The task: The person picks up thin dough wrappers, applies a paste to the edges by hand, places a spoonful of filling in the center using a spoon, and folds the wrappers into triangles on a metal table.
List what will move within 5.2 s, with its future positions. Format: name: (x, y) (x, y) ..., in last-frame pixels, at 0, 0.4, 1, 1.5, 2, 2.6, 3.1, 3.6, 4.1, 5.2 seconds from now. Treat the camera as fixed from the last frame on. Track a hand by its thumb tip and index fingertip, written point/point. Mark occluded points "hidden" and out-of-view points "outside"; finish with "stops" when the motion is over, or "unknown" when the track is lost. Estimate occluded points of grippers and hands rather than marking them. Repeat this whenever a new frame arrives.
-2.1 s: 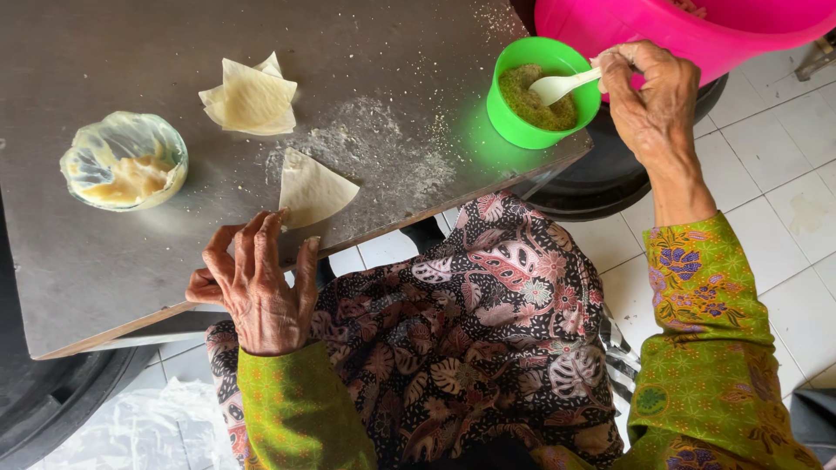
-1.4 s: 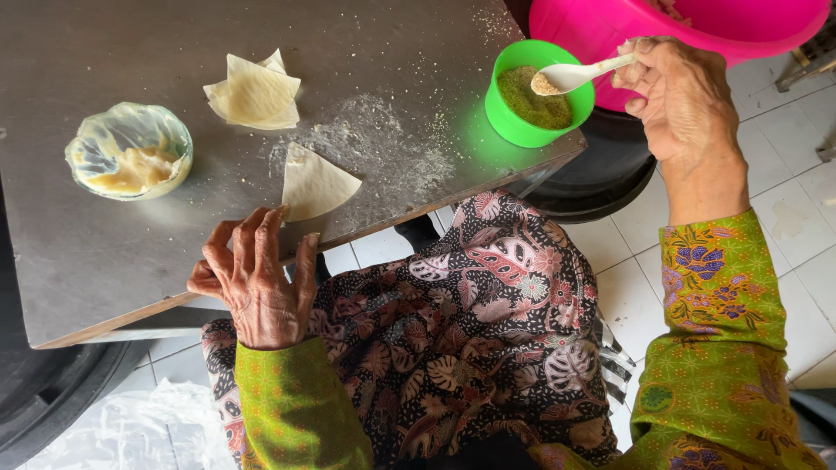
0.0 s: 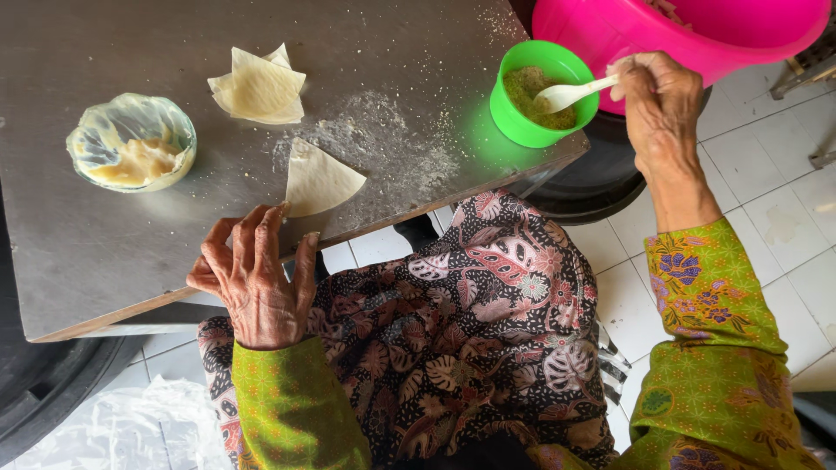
white plastic spoon: (577, 91) (577, 82) (448, 101) (327, 175) (330, 181) (536, 82) (538, 123) (544, 115) (541, 114) (520, 141)
left hand: (314, 236)/(279, 206) (311, 236)/(275, 208) (321, 249)/(279, 216) (319, 255)/(271, 223) (325, 251)/(265, 220) (320, 249)/(267, 222) (290, 242)/(241, 208) (264, 261)/(262, 270) (295, 247)/(254, 230) (262, 260)/(215, 225)
right hand: (630, 68)/(613, 68) (632, 61)/(624, 69) (507, 61)/(498, 62) (356, 126)/(351, 136) (359, 151)/(365, 154) (555, 128)/(529, 109) (565, 128)/(552, 103) (571, 125)/(563, 107) (576, 138)/(575, 121) (315, 284)/(332, 271)

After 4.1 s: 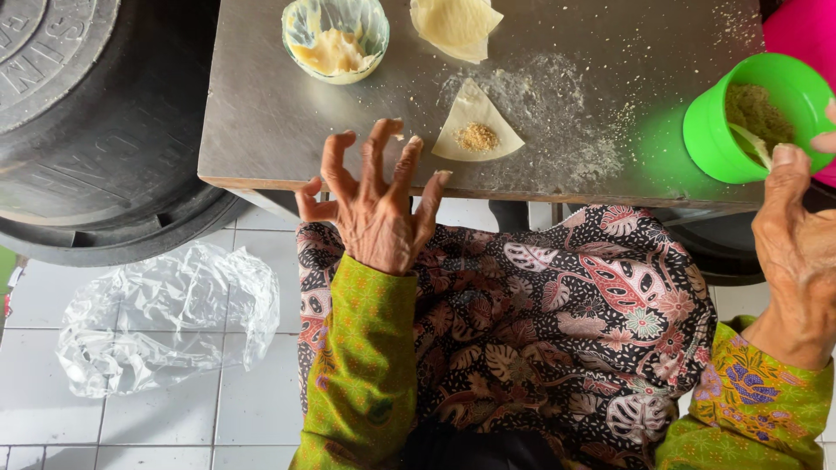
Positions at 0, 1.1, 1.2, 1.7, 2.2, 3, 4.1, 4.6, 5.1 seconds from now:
left hand: (442, 177)/(414, 144) (414, 175)/(394, 124) (421, 177)/(404, 151) (422, 188)/(404, 139) (426, 185)/(417, 147) (424, 182)/(421, 149) (455, 167)/(438, 147) (452, 157)/(449, 142) (451, 155)/(452, 144)
right hand: (785, 186)/(795, 166) (444, 218)/(467, 213) (463, 211)/(471, 205) (444, 156)/(450, 147) (444, 139)/(449, 134) (479, 158)/(480, 150) (551, 149)/(546, 144) (502, 146)/(510, 142) (508, 139)/(503, 129)

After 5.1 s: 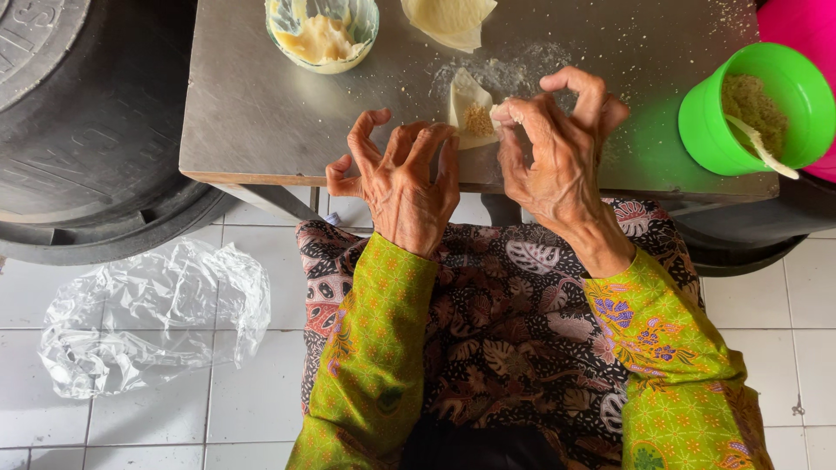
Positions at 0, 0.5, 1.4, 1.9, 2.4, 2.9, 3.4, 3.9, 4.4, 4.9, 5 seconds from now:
triangular dough wrapper: (472, 114) (468, 109) (469, 109) (469, 107) (470, 108) (469, 101) (468, 103) (468, 102) (467, 98) stops
left hand: (450, 145)/(450, 133) (458, 148)/(462, 135) (467, 148)/(465, 138) (461, 137)/(455, 135) (458, 154)/(455, 136) (464, 140)/(462, 129) (453, 121)/(458, 103) (451, 112)/(458, 101) (447, 123)/(459, 109) (449, 116)/(448, 105) (451, 114)/(447, 101)
right hand: (507, 128)/(502, 118) (500, 149)/(483, 112) (493, 155)/(490, 138) (487, 150)/(487, 137) (492, 145)/(494, 134) (494, 136)/(493, 129) (503, 119)/(491, 110) (498, 107)/(482, 95) (495, 115)/(485, 108) (492, 109)/(493, 106) (492, 108)/(493, 104)

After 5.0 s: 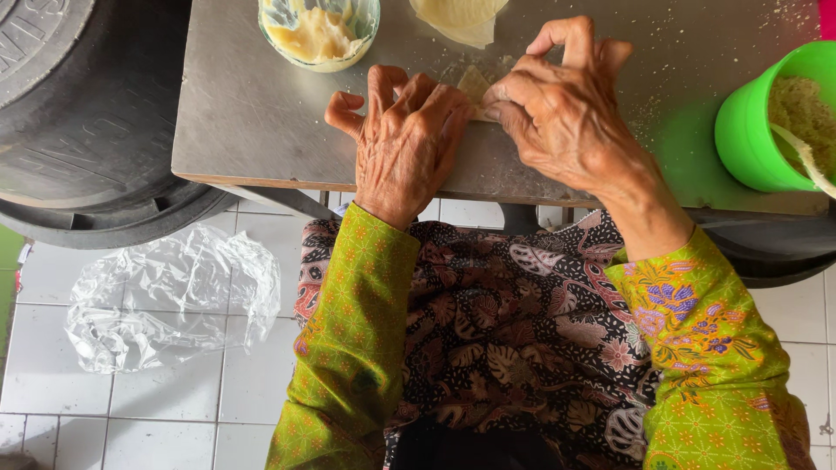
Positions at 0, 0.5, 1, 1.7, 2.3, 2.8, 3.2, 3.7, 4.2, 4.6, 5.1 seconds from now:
triangular dough wrapper: (475, 95) (476, 93) (474, 91) (478, 90) (478, 94) (480, 89) (478, 85) (481, 75) (468, 75) (464, 53) (477, 132)
left hand: (460, 115)/(457, 101) (462, 111)/(452, 103) (473, 116)/(469, 97) (466, 106)/(466, 90) (473, 104)/(463, 92) (472, 95)/(469, 79) (467, 94)/(464, 74) (444, 108)/(471, 72) (419, 113)/(449, 53) (432, 123)/(421, 75) (483, 163)/(466, 121)
right hand: (507, 107)/(509, 104) (506, 113)/(506, 102) (504, 99)/(503, 92) (508, 101)/(504, 91) (507, 107)/(500, 93) (507, 94)/(502, 85) (512, 93)/(497, 73) (518, 92)/(499, 74) (525, 106)/(504, 80) (507, 65)/(486, 42) (496, 150)/(491, 125)

